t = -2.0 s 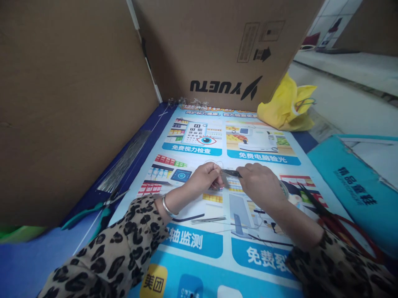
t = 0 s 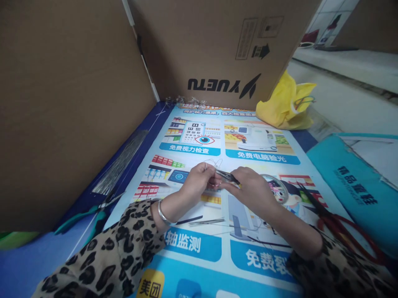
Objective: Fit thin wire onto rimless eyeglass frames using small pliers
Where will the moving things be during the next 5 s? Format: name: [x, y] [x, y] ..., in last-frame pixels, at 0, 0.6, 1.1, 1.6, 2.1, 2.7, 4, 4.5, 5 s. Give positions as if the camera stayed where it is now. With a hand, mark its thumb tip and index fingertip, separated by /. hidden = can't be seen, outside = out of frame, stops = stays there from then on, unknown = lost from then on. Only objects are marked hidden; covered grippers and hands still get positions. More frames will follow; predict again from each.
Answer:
small yellow-handled pliers: [229, 177] [235, 174] [238, 171] [239, 172] [240, 170] [236, 172] [234, 170] [241, 173] [237, 184]
thin wire eyeglass frame piece: [216, 172] [218, 175] [221, 176] [224, 180] [225, 180] [228, 182] [229, 193] [224, 179] [222, 181]
left hand: [216, 170]/[215, 173] [215, 171]/[214, 174] [219, 174]/[217, 177] [223, 176]/[219, 180] [223, 175]/[221, 180] [230, 183]/[227, 180] [229, 195]/[230, 197] [225, 181]/[224, 182] [222, 182]/[221, 183]
right hand: [222, 183]/[233, 183] [227, 179]/[234, 183] [229, 176]/[236, 179] [231, 175]/[231, 179] [232, 174]/[232, 179] [232, 180]/[228, 184] [229, 176]/[223, 176] [238, 177]/[242, 181] [239, 185]/[240, 188]

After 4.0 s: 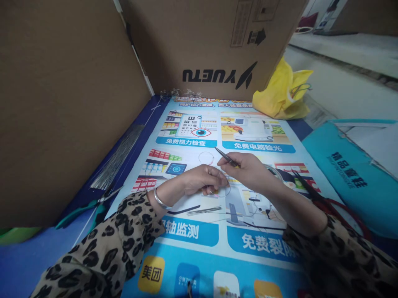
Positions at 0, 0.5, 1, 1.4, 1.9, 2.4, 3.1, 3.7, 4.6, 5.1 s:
small yellow-handled pliers: [229, 160] [237, 163] [233, 174] [233, 174] [233, 175] [232, 177] [231, 181] [235, 173] stops
thin wire eyeglass frame piece: [225, 182] [220, 169] [218, 171] [217, 172] [218, 172] [218, 174] [217, 176] [217, 173] stops
left hand: [225, 185]/[227, 186] [221, 170]/[220, 172] [219, 172]/[217, 173] [218, 174]/[217, 175] [217, 173]/[215, 175] [217, 174]/[215, 175] [214, 180]/[217, 180] [218, 175]/[215, 175] [215, 172]/[214, 172] [214, 173]/[213, 173]
right hand: [224, 166]/[220, 166] [234, 167]/[238, 171] [235, 175]/[236, 178] [237, 176]/[234, 177] [238, 176]/[237, 178] [233, 179]/[238, 182] [231, 181]/[234, 185] [235, 174]/[236, 176] stops

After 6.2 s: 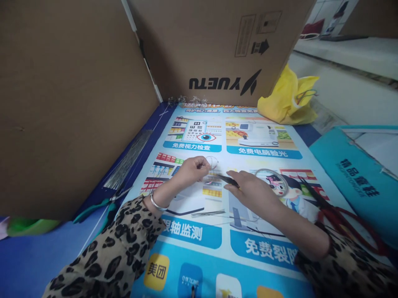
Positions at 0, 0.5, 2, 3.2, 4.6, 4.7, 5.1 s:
small yellow-handled pliers: [229, 180] [220, 187] stops
thin wire eyeglass frame piece: [213, 170] [217, 176] [219, 182] [218, 176] [219, 177] stops
left hand: [210, 168]/[208, 171] [219, 179]/[214, 184] [214, 184]/[217, 187] [215, 171]/[214, 179] [215, 173]/[212, 180] [214, 172]/[212, 179] [214, 171]/[216, 179]
right hand: [228, 185]/[228, 175] [228, 186]/[222, 182] [225, 187]/[219, 183] [225, 181]/[224, 176] [224, 182]/[221, 177] [224, 182]/[221, 179] [222, 183]/[223, 189]

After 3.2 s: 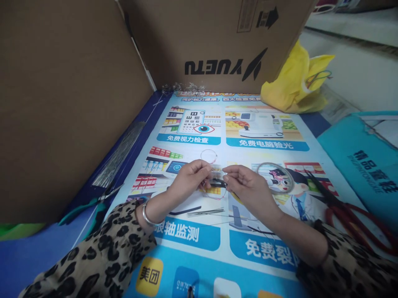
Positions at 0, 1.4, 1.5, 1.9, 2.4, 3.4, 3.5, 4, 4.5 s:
thin wire eyeglass frame piece: [217, 171] [218, 173] [217, 173] [216, 176] [220, 176] [215, 169] [214, 169] [202, 165] [204, 163]
left hand: [213, 166]/[212, 175] [213, 169]/[210, 176] [213, 168]/[210, 175] [212, 166]/[214, 175] [219, 173]/[216, 166] [209, 162]/[211, 171] [207, 161]/[211, 171] [189, 152]/[196, 159] [192, 152]/[199, 159]
right hand: [224, 177]/[224, 171] [224, 179]/[220, 173] [223, 179]/[220, 175] [221, 180]/[222, 186] [225, 177]/[225, 181] [229, 194]/[228, 178] [229, 192]/[226, 180] [234, 195]/[229, 184] [233, 191]/[227, 187]

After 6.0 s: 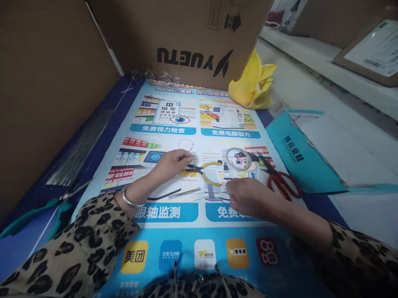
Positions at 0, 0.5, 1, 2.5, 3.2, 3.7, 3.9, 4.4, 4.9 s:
small yellow-handled pliers: [200, 170] [200, 170] [200, 170] [200, 170] [200, 170] [196, 170] [196, 169] [208, 178] [205, 136]
thin wire eyeglass frame piece: [195, 158] [192, 155] [191, 157] [195, 159] [194, 156] [189, 151] [188, 151] [187, 150] [198, 146]
left hand: [192, 159]/[194, 161] [189, 158]/[192, 156] [188, 162]/[190, 156] [193, 160]/[193, 165] [193, 155]/[191, 158] [187, 148]/[185, 155] [186, 148]/[184, 153] [183, 147]/[180, 151] [196, 145]/[193, 150]
right hand: [234, 195]/[233, 196] [203, 175]/[202, 179] [202, 172]/[202, 176] [198, 161]/[201, 168] [207, 180]/[203, 165] [212, 178]/[206, 172] [211, 182]/[208, 174] [220, 191]/[218, 187] [199, 149]/[201, 147]

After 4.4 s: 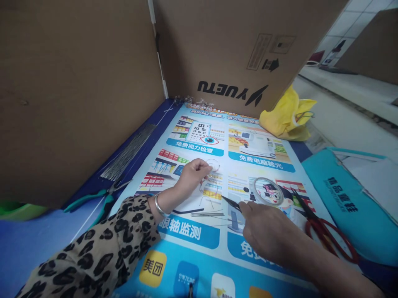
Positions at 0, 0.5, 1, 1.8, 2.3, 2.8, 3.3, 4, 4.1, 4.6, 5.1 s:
small yellow-handled pliers: [236, 205] [239, 164] [238, 166] [235, 173] [228, 175] stops
thin wire eyeglass frame piece: [215, 171] [229, 170] [229, 173] [227, 172] [219, 160] [219, 160] [219, 159] [219, 162] stops
left hand: [213, 167]/[209, 170] [227, 168]/[223, 172] [228, 170]/[229, 174] [226, 168]/[225, 172] [212, 150]/[213, 155] [213, 150]/[213, 155] [215, 153]/[215, 157] [220, 156]/[217, 159] [221, 157]/[217, 159] stops
right hand: [246, 223]/[242, 218] [230, 174]/[231, 171] [230, 174]/[229, 173] [230, 177]/[229, 175] [231, 178]/[224, 186] [231, 178]/[224, 186] [230, 177]/[223, 186] [228, 182]/[232, 190] [228, 182]/[230, 188] [229, 179]/[232, 192] [227, 182]/[234, 193]

